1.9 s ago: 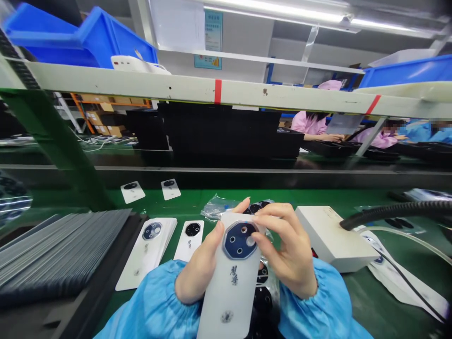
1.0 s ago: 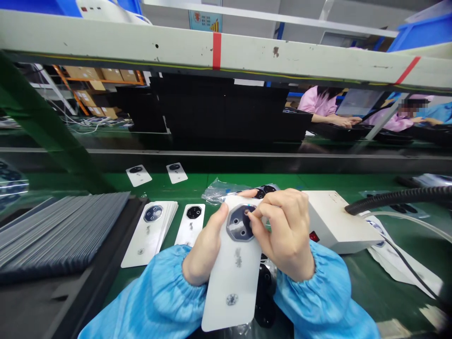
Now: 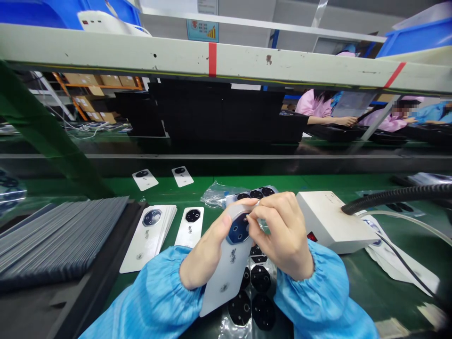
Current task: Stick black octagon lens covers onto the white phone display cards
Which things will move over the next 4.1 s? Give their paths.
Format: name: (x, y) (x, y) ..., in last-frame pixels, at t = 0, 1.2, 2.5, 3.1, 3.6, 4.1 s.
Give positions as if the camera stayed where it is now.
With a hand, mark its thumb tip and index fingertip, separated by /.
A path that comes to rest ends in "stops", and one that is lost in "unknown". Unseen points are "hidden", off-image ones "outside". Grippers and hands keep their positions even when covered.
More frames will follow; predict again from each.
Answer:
white phone display card: (230, 257) (226, 263) (229, 268) (229, 269) (227, 265) (225, 252)
blue protective film: (239, 228) (236, 225) (240, 233) (241, 233) (235, 227) (278, 291)
left hand: (228, 211)/(253, 203) (221, 201)/(247, 197) (243, 225)/(254, 205) (242, 226)/(254, 205) (219, 198)/(244, 195) (215, 194)/(235, 184)
right hand: (252, 213)/(253, 220) (246, 227)/(242, 235) (257, 231)/(245, 219) (257, 229)/(244, 218) (246, 229)/(244, 235) (295, 275)/(295, 280)

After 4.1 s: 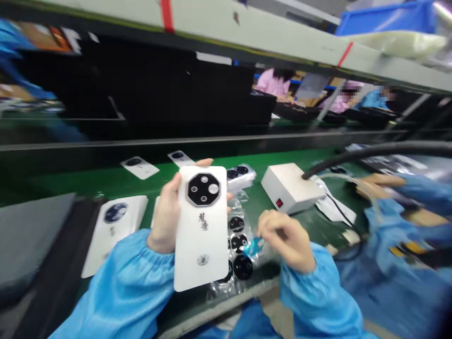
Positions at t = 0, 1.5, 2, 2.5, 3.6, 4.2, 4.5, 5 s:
white phone display card: (203, 226) outside outside (394, 283) outside (209, 328) (206, 329) (197, 336)
blue protective film: (253, 248) (288, 229) stops
left hand: (186, 172)/(208, 161) (344, 296)/(349, 290) (405, 298)/(397, 275) (304, 303)/(304, 298) (189, 292)/(196, 269) (184, 283)/(195, 257) (180, 288)/(197, 258) (173, 294)/(192, 261)

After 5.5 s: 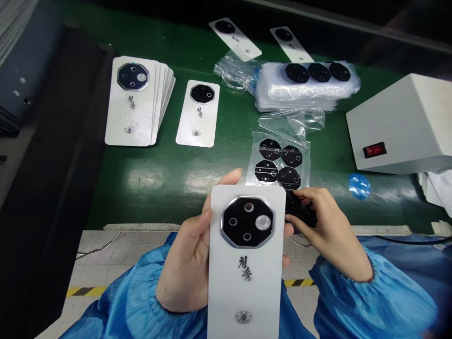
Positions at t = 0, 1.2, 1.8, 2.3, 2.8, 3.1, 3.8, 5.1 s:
white phone display card: (246, 264) (434, 316) outside (410, 310) (237, 273) (223, 280) (218, 291) (213, 317)
left hand: (210, 202)/(237, 170) (443, 253)/(441, 237) outside (415, 245)/(405, 222) (206, 214)/(220, 186) (183, 218)/(211, 180) (182, 229)/(212, 183) (192, 244)/(219, 205)
right hand: (288, 213)/(293, 193) (441, 318)/(414, 313) outside/(407, 337) (440, 325)/(416, 316) (281, 210)/(291, 191) (283, 213)/(292, 192) (283, 213)/(292, 192) (247, 294)/(241, 276)

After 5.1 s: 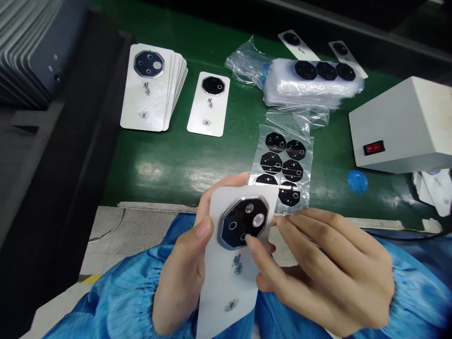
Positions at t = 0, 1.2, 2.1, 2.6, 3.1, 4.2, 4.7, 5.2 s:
white phone display card: (236, 260) (237, 261) (234, 275) (236, 274) (238, 277) hidden hidden hidden
left hand: (214, 207)/(238, 175) (221, 208)/(244, 176) (221, 204)/(258, 180) (234, 218)/(267, 192) (238, 216)/(270, 193) unknown

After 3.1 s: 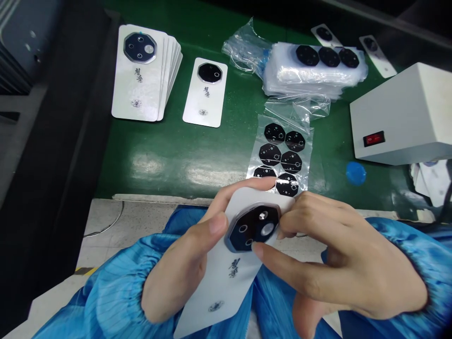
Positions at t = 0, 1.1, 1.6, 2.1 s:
right hand: (278, 313)/(256, 251) (271, 294)/(257, 251) (271, 290)/(259, 251) (279, 315)/(259, 253)

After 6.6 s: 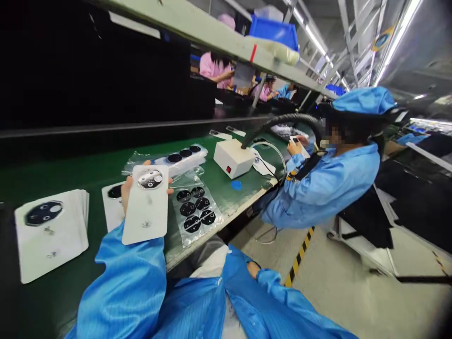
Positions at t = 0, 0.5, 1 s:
white phone display card: (148, 202) (158, 203) (202, 247)
left hand: (133, 175)/(152, 165) (147, 176)/(169, 166) (196, 208)/(200, 200)

